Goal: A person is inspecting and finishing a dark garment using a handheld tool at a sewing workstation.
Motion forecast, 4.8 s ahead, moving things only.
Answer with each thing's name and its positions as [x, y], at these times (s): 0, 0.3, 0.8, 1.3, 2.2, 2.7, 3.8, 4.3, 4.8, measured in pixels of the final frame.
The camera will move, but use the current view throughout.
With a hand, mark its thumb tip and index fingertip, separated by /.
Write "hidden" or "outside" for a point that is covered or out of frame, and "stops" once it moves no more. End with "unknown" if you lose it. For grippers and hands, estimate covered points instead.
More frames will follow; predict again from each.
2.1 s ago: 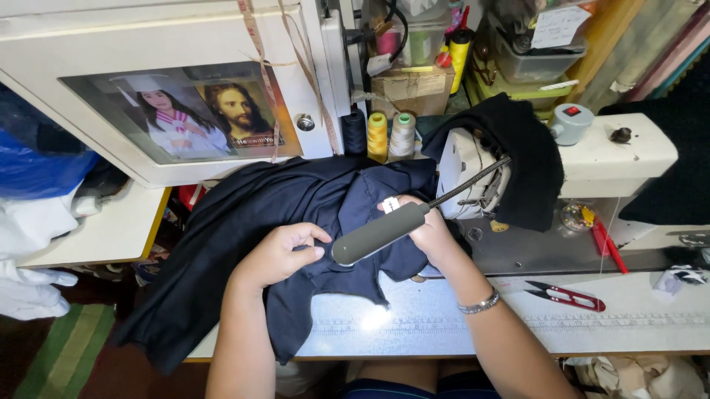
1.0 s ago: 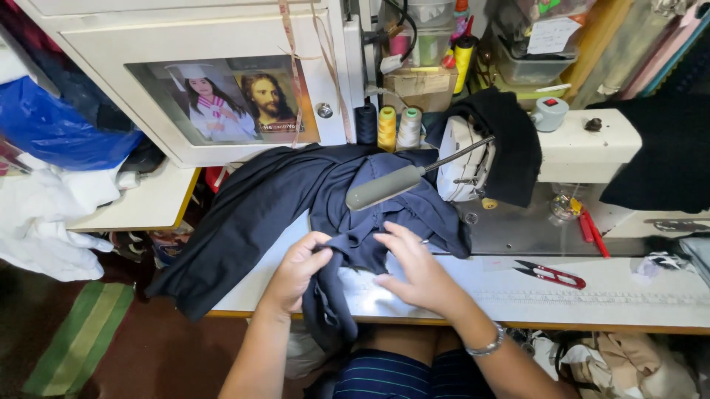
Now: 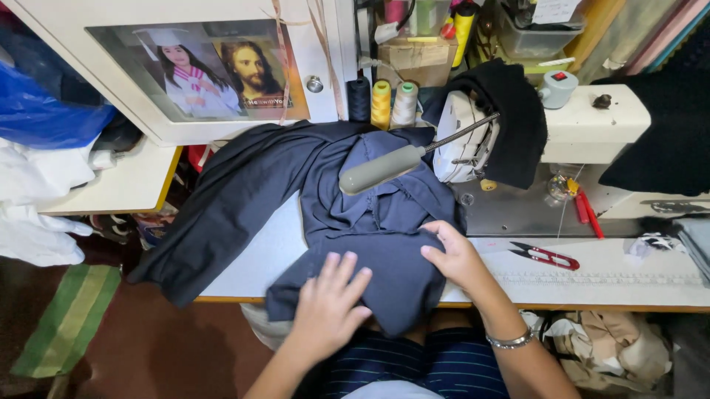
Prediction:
left hand: [369, 311]/[367, 271] [298, 269]/[283, 242] [377, 290]/[369, 251] [378, 290]/[373, 254] [378, 289]/[374, 254] [396, 172]/[398, 156] [347, 150]/[354, 151] [306, 133]/[348, 140] [315, 137]/[347, 142]
right hand: [424, 248]/[420, 230] [433, 247]/[438, 226] [404, 244]/[401, 230] [415, 213]/[413, 216] [424, 208]/[419, 201] [426, 220]/[418, 216] [397, 182]/[395, 181] [525, 208]/[524, 201] [652, 277]/[656, 285]

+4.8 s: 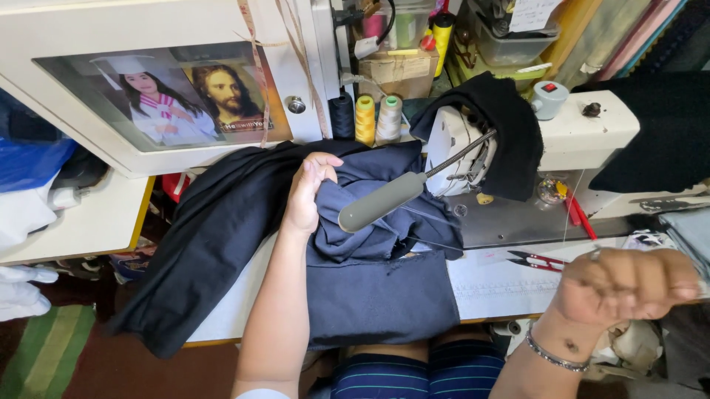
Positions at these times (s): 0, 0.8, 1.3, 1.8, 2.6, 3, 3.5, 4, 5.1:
large dark navy garment: [282, 194] [281, 194] [284, 195] [288, 194] [298, 206] stops
red thread snips: [541, 263] [541, 263] [541, 263] [541, 263] [541, 263] [541, 263] [541, 263] [541, 263] [525, 260]
left hand: [305, 163]/[339, 165] [315, 166]/[346, 165] [313, 162]/[341, 166] [324, 165]/[344, 169] [309, 167]/[332, 169] [286, 168]/[315, 166] [282, 207]/[306, 199] [342, 239]/[356, 251] [309, 279]/[319, 261]
right hand: [673, 294]/[683, 304] [377, 203]/[378, 195] [450, 214]/[442, 228] [395, 241]/[393, 248] [425, 274]/[418, 264] [405, 254]/[402, 257] [370, 250]/[368, 251] [357, 248]/[354, 246] [533, 263]/[520, 245]

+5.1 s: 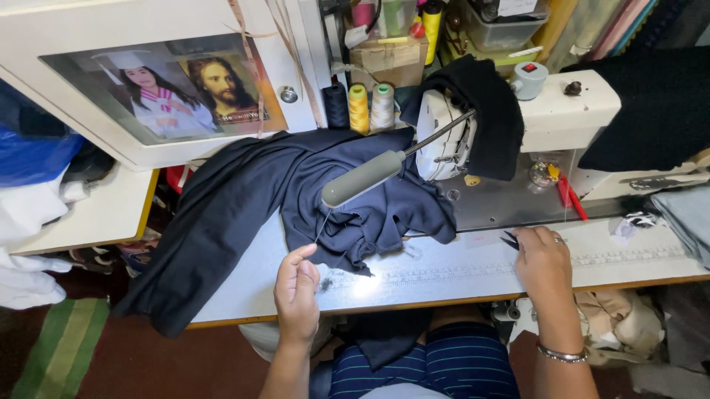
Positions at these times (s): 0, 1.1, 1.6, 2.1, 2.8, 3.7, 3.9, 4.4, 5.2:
red thread snips: [517, 243] [348, 268] [335, 238] [344, 223] [395, 236] stops
left hand: [305, 265]/[314, 247] [319, 288]/[338, 289] [307, 285]/[327, 289] [307, 276]/[322, 288] [291, 273]/[295, 289] [364, 250]/[362, 251] [305, 256]/[314, 272] [312, 266]/[316, 265] [291, 286]/[289, 301]
right hand: [528, 247]/[515, 230] [352, 272]/[347, 247] [340, 240]/[344, 229] [349, 228]/[347, 219] [380, 213]/[375, 227] stops

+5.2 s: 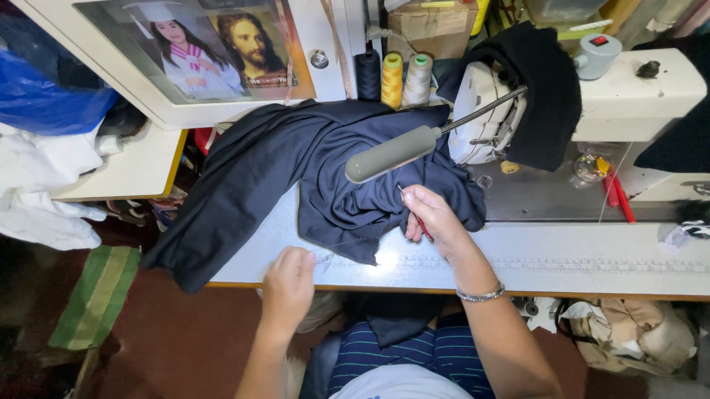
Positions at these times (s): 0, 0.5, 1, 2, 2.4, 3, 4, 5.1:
red thread snips: [417, 217] [441, 222] [529, 221] [533, 250] stops
left hand: [309, 256]/[306, 270] [317, 268]/[319, 247] [330, 263]/[333, 265] [345, 267]/[350, 256] [379, 236]/[380, 229] [373, 232]/[373, 233] [367, 234]/[371, 229] [347, 218]/[359, 221]
right hand: [406, 196]/[398, 205] [448, 232]/[435, 215] [528, 230]/[536, 209] [422, 225]/[412, 226] [395, 234]/[387, 226] [459, 231]/[454, 234] outside [659, 257]/[646, 253]

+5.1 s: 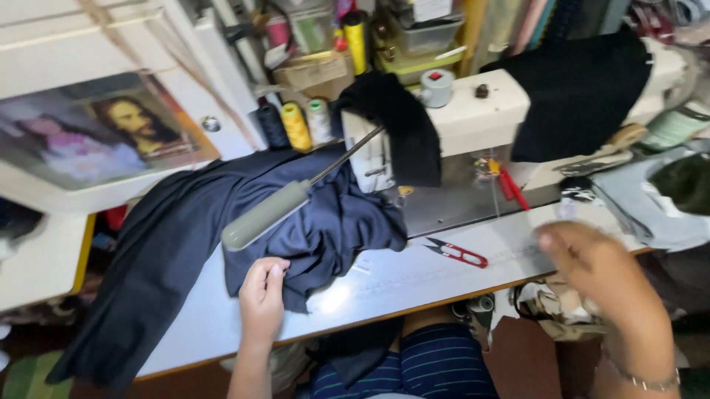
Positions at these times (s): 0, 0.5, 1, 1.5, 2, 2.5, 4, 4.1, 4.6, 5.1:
small dark navy fabric piece: [355, 351] [346, 362] [333, 363] [372, 346] [314, 337] [317, 310] [252, 299] stops
left hand: [274, 267]/[288, 267] [255, 274]/[268, 277] [257, 293]/[265, 287] [335, 363]/[349, 349] [193, 384]/[262, 330] [241, 352]/[216, 293] [304, 276]/[304, 269] [321, 273]/[319, 251] [321, 288]/[298, 250] [361, 325]/[349, 280]
right hand: [545, 238]/[540, 235] [360, 376]/[337, 341] [359, 361]/[348, 358] [378, 313]/[373, 314] [360, 290]/[350, 288] [395, 256]/[380, 253] [388, 253]/[382, 242] [364, 253]/[355, 241] [349, 258]/[341, 239] [340, 255]/[343, 256]

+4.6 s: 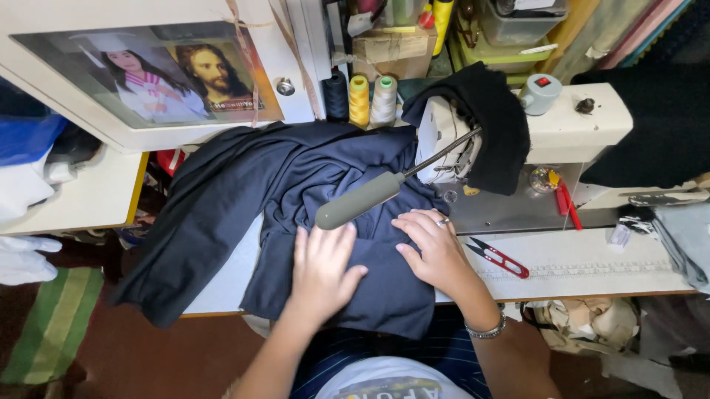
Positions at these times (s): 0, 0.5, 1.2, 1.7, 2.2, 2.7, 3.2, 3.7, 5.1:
small dark navy fabric piece: [361, 286] [361, 286] [361, 286] [361, 286] [361, 286] [361, 286] [347, 285] [332, 305] outside
left hand: [367, 269]/[351, 229] [398, 310]/[395, 266] [397, 327]/[399, 283] [353, 286]/[350, 259] [352, 289]/[354, 260] [348, 283]/[349, 255] [355, 301]/[346, 250] [315, 280]/[287, 250] [301, 252]/[286, 241]
right hand: [400, 245]/[394, 225] [388, 239]/[390, 240] [372, 253]/[372, 259] [359, 258]/[359, 248] [365, 231]/[366, 232] [367, 249]/[370, 251] [388, 260]/[390, 262] [389, 305]/[402, 305] outside

